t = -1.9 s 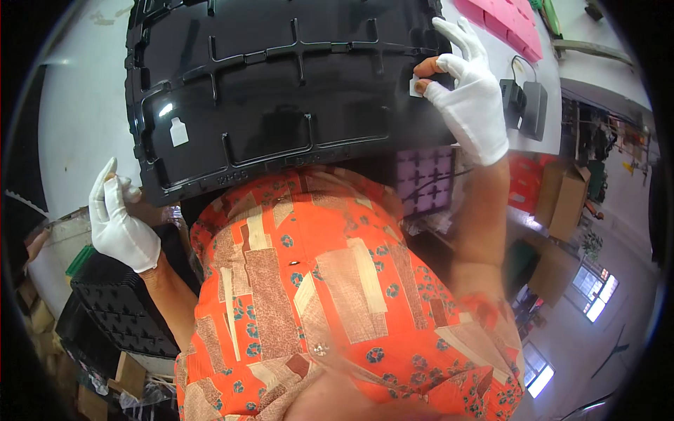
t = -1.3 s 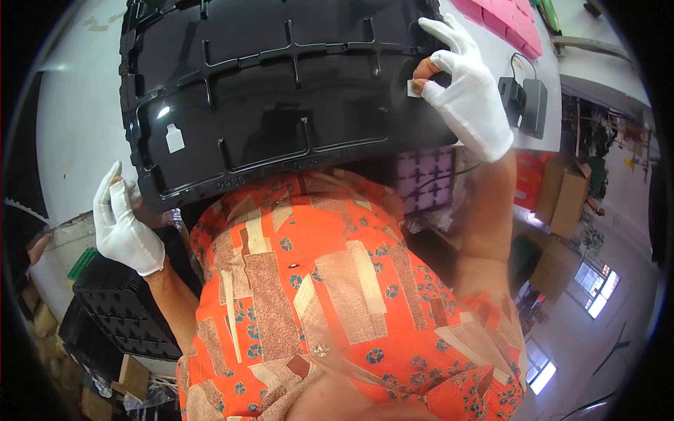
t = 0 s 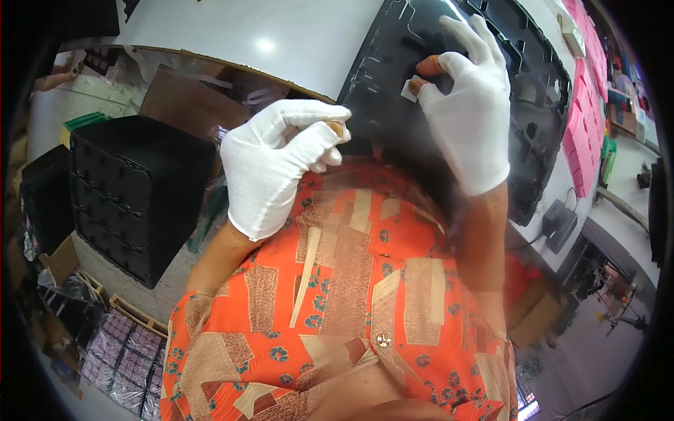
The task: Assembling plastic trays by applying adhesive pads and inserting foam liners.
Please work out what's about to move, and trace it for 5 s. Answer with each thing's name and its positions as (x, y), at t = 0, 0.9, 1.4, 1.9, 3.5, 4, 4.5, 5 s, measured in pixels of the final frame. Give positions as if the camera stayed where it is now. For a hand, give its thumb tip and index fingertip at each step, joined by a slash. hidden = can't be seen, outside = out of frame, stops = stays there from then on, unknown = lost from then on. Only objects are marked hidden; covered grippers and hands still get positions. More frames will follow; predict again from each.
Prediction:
white adhesive backing paper: hidden outside (483, 4) (488, 9) hidden hidden hidden hidden
white adhesive backing paper: hidden hidden hidden hidden (557, 101) (556, 99) (569, 129) hidden
left hand: (327, 128)/(337, 113) (398, 80)/(406, 66) (372, 55)/(371, 44) (379, 64)/(379, 50) (479, 117)/(469, 82) unknown
right hand: (429, 81)/(429, 68) (545, 58)/(547, 44) (492, 3)/outside (491, 9)/(492, 8) (563, 104)/(562, 98) (564, 100)/(563, 97) (577, 134)/(583, 136) (488, 194)/(493, 176)

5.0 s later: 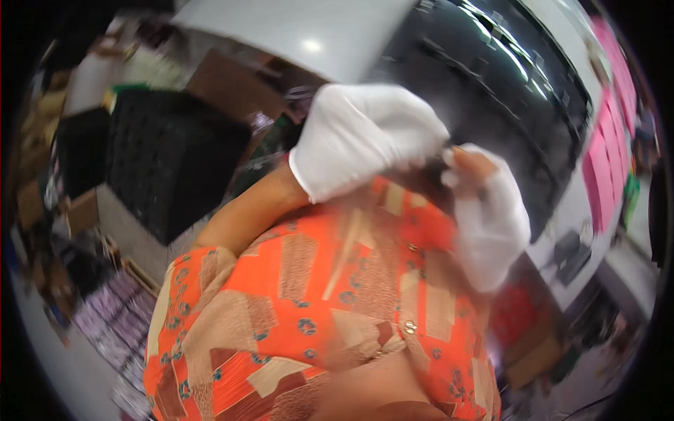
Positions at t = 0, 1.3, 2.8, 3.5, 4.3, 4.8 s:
left hand: (426, 142)/(435, 128) (269, 72)/(266, 67) (148, 115)/(176, 144) (195, 134)/(210, 140) (266, 67)/(277, 63) (303, 76)/(288, 59)
right hand: (460, 182)/(459, 159) (588, 338)/(593, 336) (549, 236)/(555, 227) (550, 236)/(557, 228) (531, 277)/(530, 259) (527, 274)/(524, 255)

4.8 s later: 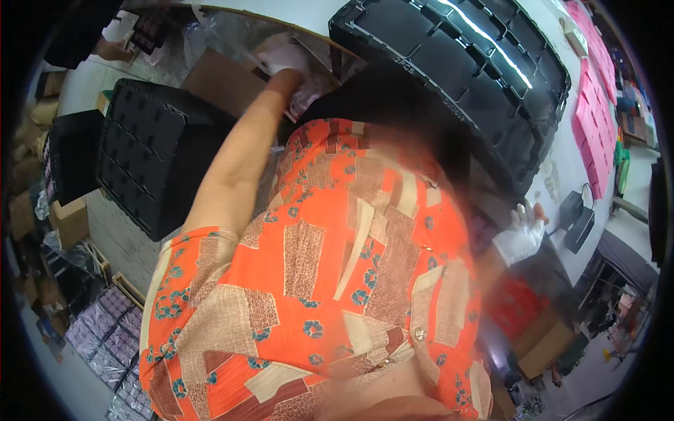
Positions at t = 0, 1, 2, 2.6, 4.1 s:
pink slotted foam liner: (595, 126) (595, 126) (595, 126) (593, 132) (491, 103)
left hand: (310, 63)/(296, 49) outside unknown
right hand: (545, 221)/(537, 206) (575, 177)/(577, 182) (577, 148)/(587, 131) (588, 140)/(590, 136) (603, 119)/(587, 101)

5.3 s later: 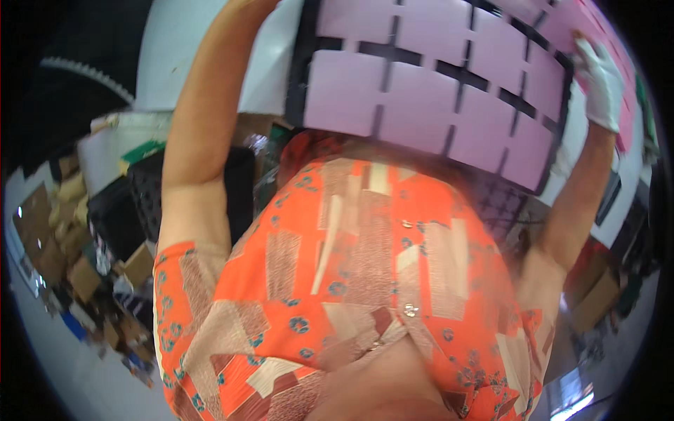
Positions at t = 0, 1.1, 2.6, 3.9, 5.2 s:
pink slotted foam liner: (434, 55) (437, 54) (470, 48) (452, 42) (463, 45)
left hand: outside outside outside outside (409, 17)/outside
right hand: (578, 39)/(574, 29) (580, 37)/(578, 39) (578, 43)/(575, 44) (580, 37)/(587, 44) (525, 54)/(552, 21)

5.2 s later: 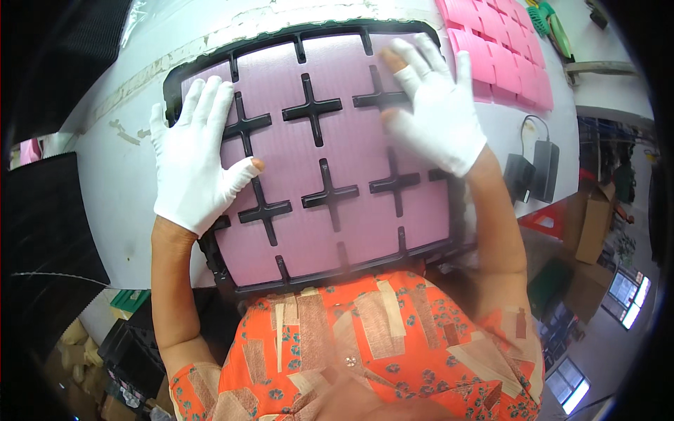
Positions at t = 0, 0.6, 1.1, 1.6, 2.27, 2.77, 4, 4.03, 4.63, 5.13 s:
left hand: (261, 159)/(223, 86) (234, 155)/(203, 97) (229, 136)/(214, 80) (247, 221)/(221, 157) (255, 181)/(232, 117) (260, 176)/(231, 118) (294, 275)/(267, 218) (247, 256)/(210, 199) (281, 275)/(248, 217) (286, 244)/(246, 192)
right hand: (377, 114)/(396, 51) (399, 99)/(420, 53) (421, 82)/(416, 55) (455, 120)/(453, 101) (406, 114)/(402, 78) (418, 227)/(418, 161) (443, 214)/(441, 163) (448, 219)/(444, 169) (453, 206)/(445, 178) (484, 209)/(465, 164)

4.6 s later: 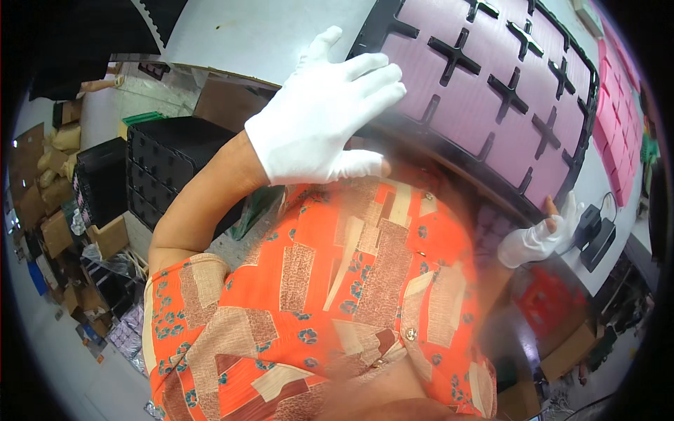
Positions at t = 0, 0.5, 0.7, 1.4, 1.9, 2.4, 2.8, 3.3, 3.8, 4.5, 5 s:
black plastic tray: (500, 72) (500, 72) (500, 72) (500, 72) (500, 72) (500, 72) (500, 72) (518, 81) (568, 93) (532, 315) (485, 230)
pink slotted foam liner: (500, 72) (500, 72) (500, 72) (500, 72) (500, 72) (500, 72) (500, 72) (518, 81) (568, 93) (532, 317) (485, 230)
left hand: (385, 166)/(396, 85) (408, 141)/(416, 63) (408, 124)/(400, 36) (435, 189)/(415, 141) (453, 182)/(459, 100) (419, 150)/(454, 85) (457, 140)/(452, 66) (400, 41)/(389, 11) outside outside outside
right hand: (556, 222)/(547, 202) (575, 242)/(571, 201) (577, 230)/(580, 190) (450, 143)/(470, 83) (577, 205)/(582, 190) (532, 210)/(557, 216) (555, 161)/(588, 156) (579, 159)/(577, 163) (609, 218)/(607, 198) (497, 346)/(503, 334) (473, 271)/(470, 266)

